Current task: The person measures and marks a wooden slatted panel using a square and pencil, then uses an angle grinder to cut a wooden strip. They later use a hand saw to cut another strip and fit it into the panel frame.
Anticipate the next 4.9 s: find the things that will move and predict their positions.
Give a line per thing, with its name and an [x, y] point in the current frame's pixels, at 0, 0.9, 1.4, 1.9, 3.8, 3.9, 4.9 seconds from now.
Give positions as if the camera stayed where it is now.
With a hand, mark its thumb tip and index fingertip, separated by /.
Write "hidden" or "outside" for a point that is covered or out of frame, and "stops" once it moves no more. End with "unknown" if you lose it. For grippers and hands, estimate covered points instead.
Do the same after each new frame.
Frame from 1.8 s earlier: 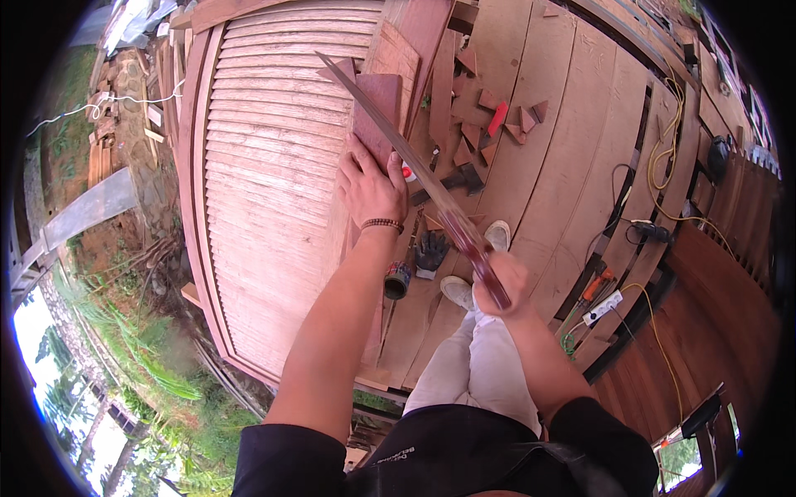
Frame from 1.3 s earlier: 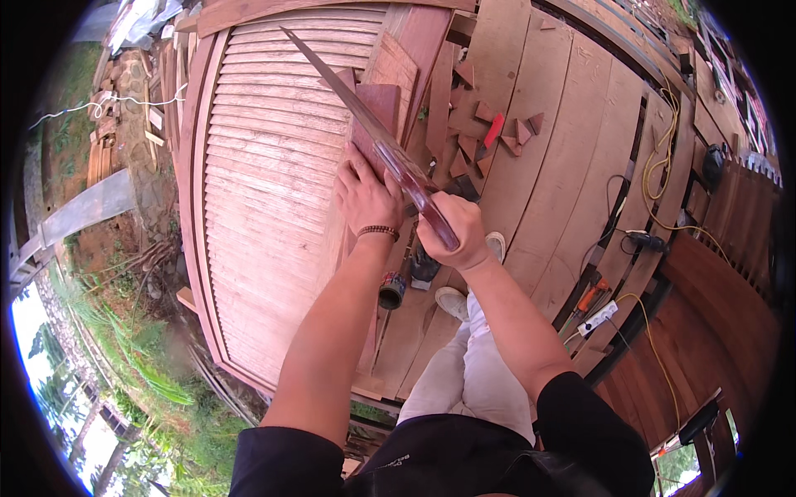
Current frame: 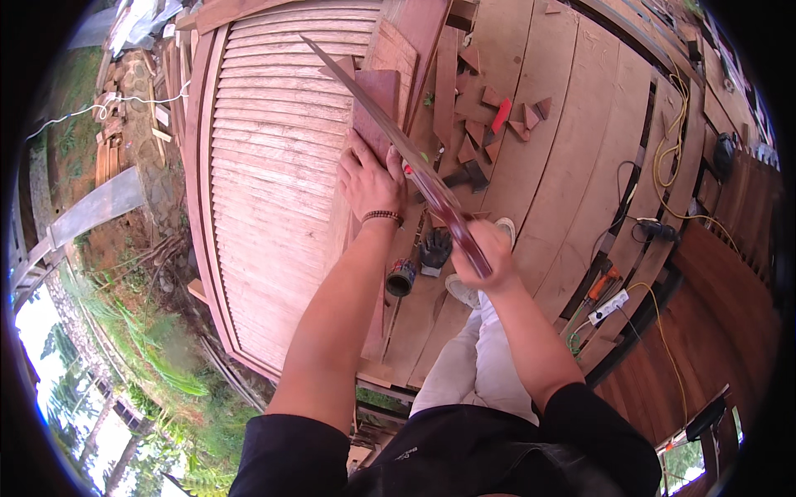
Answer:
hand saw with wooden handle: [405, 152] [436, 195] [429, 178] [383, 115] [412, 155] [399, 132] [420, 175]
right hand: [466, 258]/[472, 251] [489, 290]/[492, 285] [481, 273]/[486, 268] [444, 219]/[449, 214] [467, 261]/[473, 256] [458, 247]/[463, 242] [470, 271]/[476, 266]

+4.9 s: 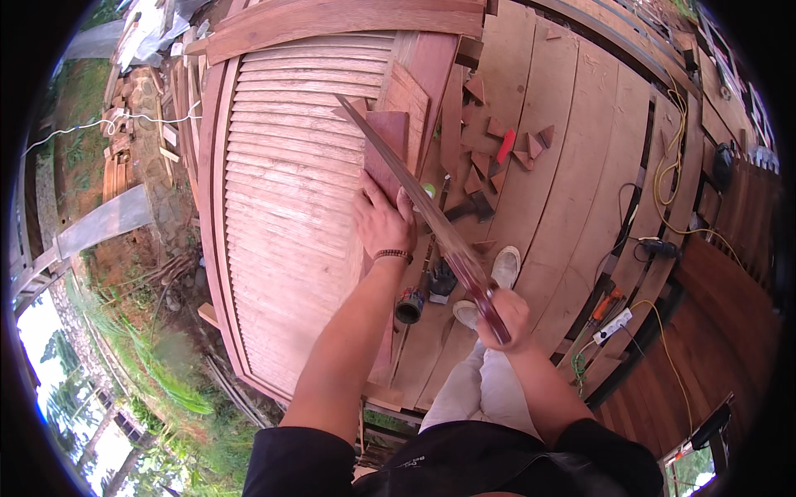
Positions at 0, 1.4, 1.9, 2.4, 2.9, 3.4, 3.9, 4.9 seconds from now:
hand saw with wooden handle: [434, 216] [424, 188] [403, 167] [450, 234] [468, 238] [411, 175] [434, 209] [434, 202]
reddish mitred wooden strip: [379, 169] [388, 165] [385, 164] [382, 166] [400, 152] [398, 158] stops
left hand: [406, 194]/[361, 174] [411, 186]/[366, 167] [409, 187]/[366, 169] [406, 186]/[362, 169] [410, 181]/[365, 163] [415, 173]/[371, 155] [414, 181]/[371, 163] [416, 183]/[372, 165]
right hand: [480, 306]/[485, 302] [477, 284]/[480, 279] [462, 267]/[465, 261] [492, 316]/[497, 312] [505, 311]/[505, 307] [482, 262]/[485, 262] [495, 290]/[497, 289] [498, 290]/[500, 286]

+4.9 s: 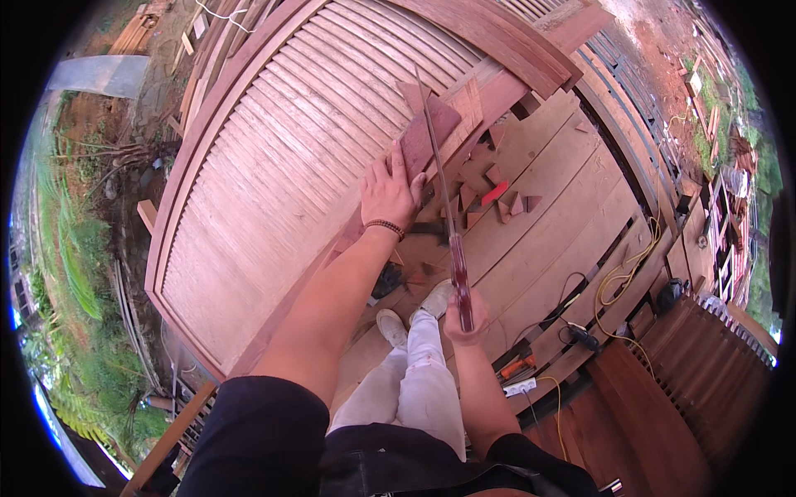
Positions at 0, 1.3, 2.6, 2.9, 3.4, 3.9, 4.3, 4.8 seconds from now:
hand saw with wooden handle: [445, 199] hidden [615, 41] [466, 11] [451, 14] stops
reddish mitred wooden strip: [418, 145] [410, 233] outside outside [576, 16] outside outside outside
left hand: [422, 179]/[394, 144] [379, 308]/[358, 277] [566, 95]/[512, 73] [569, 84]/[525, 42] [574, 55]/[547, 13] unknown
right hand: [452, 302]/[454, 299] [495, 431]/[494, 431] [647, 158]/[631, 141] [551, 96]/[539, 93] [633, 35]/outside outside outside outside

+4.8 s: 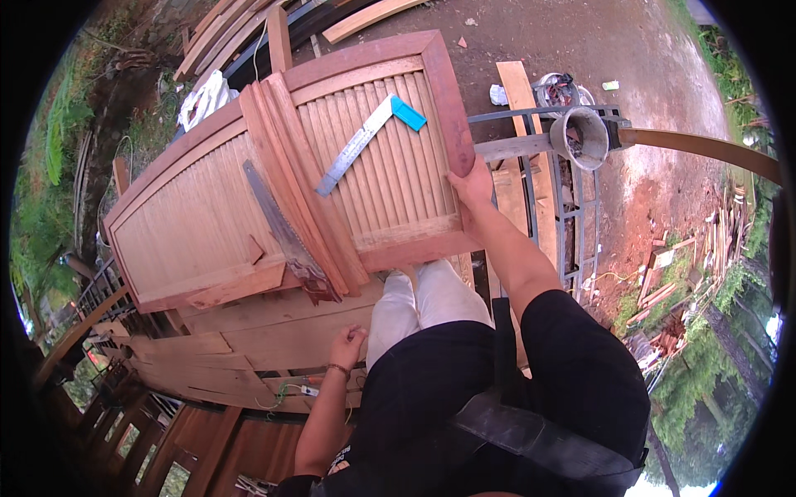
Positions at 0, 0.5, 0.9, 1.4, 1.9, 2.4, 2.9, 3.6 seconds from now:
reddish mitred wooden strip: [451, 118] [455, 123] [454, 119] [458, 138] [457, 128] [454, 126] [456, 134] [464, 135]
try square with turquoise handle: [363, 135] [363, 135] [363, 135] [363, 135] [363, 135] [374, 123] [386, 196] [376, 198]
left hand: [364, 330]/[359, 326] [357, 335]/[356, 332] [357, 334]/[355, 333] [355, 332]/[355, 330] [363, 308]/[356, 299] [363, 152]/[352, 134] [372, 190]/[369, 187] [412, 234]/[404, 231]
right hand: [450, 174]/[471, 157] [448, 170]/[472, 156] [447, 171]/[480, 151] [462, 157]/[486, 143] [448, 157]/[476, 156] [446, 154]/[472, 152] [445, 151]/[471, 143] [493, 198]/[506, 163]

